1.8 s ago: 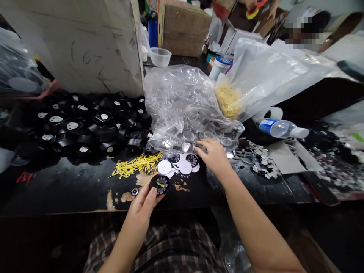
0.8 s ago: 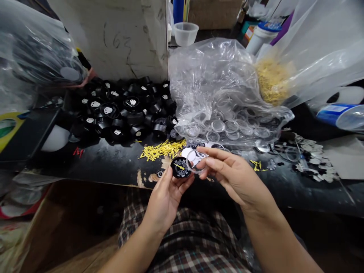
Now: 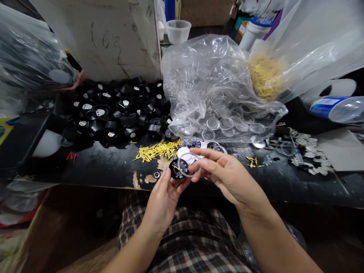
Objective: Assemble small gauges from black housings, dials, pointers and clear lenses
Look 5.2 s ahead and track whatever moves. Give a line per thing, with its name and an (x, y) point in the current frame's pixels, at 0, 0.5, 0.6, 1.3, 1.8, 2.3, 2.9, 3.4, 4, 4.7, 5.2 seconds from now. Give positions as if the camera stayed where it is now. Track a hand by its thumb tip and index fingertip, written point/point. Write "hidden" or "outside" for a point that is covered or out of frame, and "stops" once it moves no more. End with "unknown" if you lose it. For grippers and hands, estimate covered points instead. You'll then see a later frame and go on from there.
black gauge with dial and yellow pointer: (179, 169) (182, 171) (179, 176) (112, 216) hidden hidden hidden hidden hidden hidden hidden
clear round lens: (188, 165) (183, 170) (180, 174) hidden hidden hidden hidden hidden hidden hidden hidden
black gauge housing: hidden hidden hidden hidden (122, 138) (154, 175) (165, 169) (177, 173) (157, 175) (151, 163) (165, 167)
black numbered dial: hidden hidden hidden hidden hidden (187, 154) (186, 166) (180, 175) (157, 175) (151, 163) (166, 168)
left hand: (170, 166)/(180, 162) (175, 170)/(183, 162) (180, 174)/(182, 161) (123, 215)/(122, 200) (133, 139)/(131, 133) (151, 173)/(153, 168) (156, 168)/(165, 160) (177, 177)/(178, 163) (155, 176)/(157, 168) (153, 166)/(152, 155) (168, 173)/(168, 164)
right hand: (198, 160)/(190, 151) (189, 170)/(182, 160) (187, 173)/(178, 163) (175, 171)/(173, 175) (172, 188)/(172, 196) (189, 152)/(190, 152) (189, 166)/(185, 156) (183, 167)/(185, 167) (175, 153)/(175, 154) (170, 170)/(172, 174) (174, 170)/(176, 177)

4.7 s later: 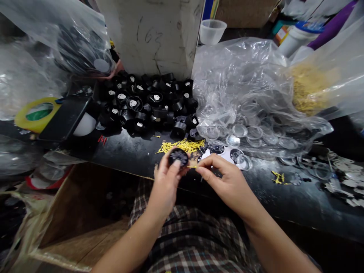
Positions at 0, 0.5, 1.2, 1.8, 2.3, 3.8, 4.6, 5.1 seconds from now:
black gauge housing: (178, 158) (193, 164) (195, 166) (199, 164) (198, 164) (202, 163) (202, 180) hidden
black numbered dial: (178, 158) (194, 165) (196, 166) (200, 165) (199, 164) (202, 163) hidden hidden
yellow pointer: (193, 168) (194, 169) (196, 166) (200, 165) (200, 165) (202, 163) hidden hidden
clear round lens: hidden hidden hidden hidden (243, 130) (213, 162) (203, 182) hidden
left hand: (181, 161)/(179, 150) (196, 170)/(197, 162) (198, 172)/(198, 157) (194, 168)/(194, 157) (194, 167)/(194, 155) (196, 163)/(205, 161) (206, 186)/(206, 168) (137, 160)/(137, 148)
right hand: (198, 167)/(199, 172) (201, 169)/(202, 176) (203, 172)/(200, 172) (226, 146)/(222, 148) (239, 133)/(241, 125) (223, 160)/(214, 153) (205, 160)/(205, 177) (184, 176)/(183, 184)

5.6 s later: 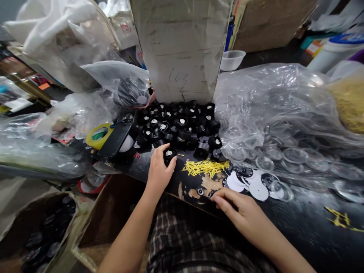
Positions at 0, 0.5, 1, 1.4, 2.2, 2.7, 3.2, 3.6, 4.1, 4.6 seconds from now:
black gauge housing: (169, 155) (217, 193) (219, 195) (220, 193) (229, 198) (208, 190) (206, 179) (205, 177) (217, 184) (217, 188)
black numbered dial: hidden hidden (264, 191) (235, 190) (231, 201) (209, 190) (207, 180) (206, 177) (219, 185) hidden
yellow pointer: hidden hidden hidden hidden hidden hidden (219, 182) (216, 187) (219, 188) (220, 195)
left hand: (177, 157)/(173, 145) (213, 198)/(212, 178) (212, 187)/(222, 187) (208, 186)/(217, 179) (229, 199)/(231, 187) (209, 190)/(210, 182) (206, 179)/(208, 173) (207, 180)/(205, 168) (220, 190)/(220, 181) (219, 193)/(221, 182)
right hand: (214, 196)/(213, 205) (223, 190)/(224, 193) (264, 189)/(263, 188) (240, 194)/(237, 184) (235, 194)/(235, 187) (225, 172)/(222, 172) (221, 183)/(221, 183) (224, 188)/(224, 194) (226, 191)/(227, 198) (225, 196)/(230, 207)

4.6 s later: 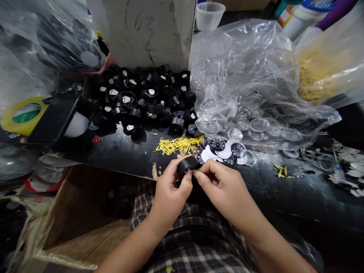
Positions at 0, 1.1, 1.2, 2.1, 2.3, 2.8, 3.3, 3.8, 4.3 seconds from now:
black gauge housing: (188, 166) (202, 164) (202, 164) (202, 172) (206, 177) (125, 194) hidden hidden hidden
black numbered dial: hidden (203, 164) (204, 165) (203, 173) hidden hidden hidden hidden hidden
yellow pointer: (191, 172) (203, 164) (204, 165) hidden hidden hidden hidden hidden hidden
clear round lens: hidden (256, 152) (254, 151) (203, 172) (207, 179) hidden hidden hidden hidden
black gauge housing: (130, 129) (130, 129) (130, 129) (130, 129) (130, 129) (130, 129) (125, 128) (169, 161) (193, 165)
black numbered dial: hidden hidden hidden hidden hidden hidden (249, 151) (243, 151) (215, 166)
left hand: (190, 171)/(192, 160) (198, 164)/(200, 155) (198, 164)/(200, 154) (206, 172)/(207, 157) (212, 182)/(212, 163) (131, 196)/(129, 183) (132, 127)/(123, 121) (168, 160)/(169, 153) (181, 157)/(194, 154)
right hand: (196, 173)/(200, 183) (257, 154)/(255, 146) (260, 152)/(253, 144) (209, 164)/(201, 161) (213, 158)/(211, 173) unknown

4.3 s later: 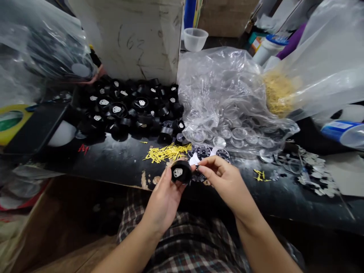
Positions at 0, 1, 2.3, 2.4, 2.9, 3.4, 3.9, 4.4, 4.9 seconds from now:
black gauge housing: (180, 172) (171, 177) (175, 170) (176, 170) (177, 172) (180, 173) (184, 170) (191, 171) (191, 178)
black numbered dial: (198, 173) (170, 178) (174, 171) (175, 171) (179, 170) (183, 170) (187, 169) (191, 170) (191, 178)
yellow pointer: hidden hidden (176, 173) (177, 173) (178, 178) (182, 174) (186, 170) (191, 171) (191, 179)
clear round lens: hidden hidden hidden hidden hidden hidden (221, 142) (193, 169) (191, 178)
left hand: (168, 166)/(181, 162) (174, 180)/(175, 170) (179, 173)/(179, 164) (179, 174)/(179, 165) (178, 178)/(179, 165) (175, 170)/(178, 163) (181, 172)/(183, 159) (181, 168)/(190, 167) (193, 181)/(194, 165)
right hand: (200, 167)/(200, 168) (186, 171)/(181, 171) (183, 172)/(183, 178) (183, 172)/(184, 179) (182, 177)/(188, 187) (185, 171)/(183, 176) (216, 144)/(223, 135) (188, 179)/(189, 156) (193, 168)/(189, 169)

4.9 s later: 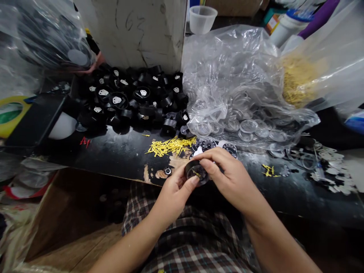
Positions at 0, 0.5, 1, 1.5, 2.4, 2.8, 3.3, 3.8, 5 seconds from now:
black gauge housing: (196, 173) (153, 198) hidden hidden hidden hidden hidden hidden hidden
black numbered dial: (197, 174) (155, 200) hidden hidden hidden hidden hidden hidden hidden
yellow pointer: (196, 174) (156, 200) hidden hidden hidden hidden hidden hidden hidden
clear round lens: (197, 173) (156, 200) hidden hidden hidden hidden hidden hidden hidden
black gauge housing: hidden hidden (136, 120) (140, 106) (180, 166) (186, 163) (185, 164) (172, 159) (168, 167)
black numbered dial: hidden hidden hidden hidden (222, 144) (211, 156) (204, 165) (205, 160) (168, 167)
left hand: (199, 176)/(199, 159) (154, 200)/(158, 184) (141, 119)/(137, 103) (151, 112)/(147, 95) (170, 158)/(185, 156) (176, 156)/(189, 152) (175, 157)/(186, 153) (163, 154)/(173, 150) (169, 168)/(172, 159)
right hand: (199, 162)/(194, 163) (190, 164)/(186, 171) (178, 178)/(178, 187) (188, 177)/(185, 184) (229, 145)/(225, 147) (217, 155)/(212, 147) (207, 163)/(201, 157) (211, 158)/(207, 149) (186, 147)/(187, 150)

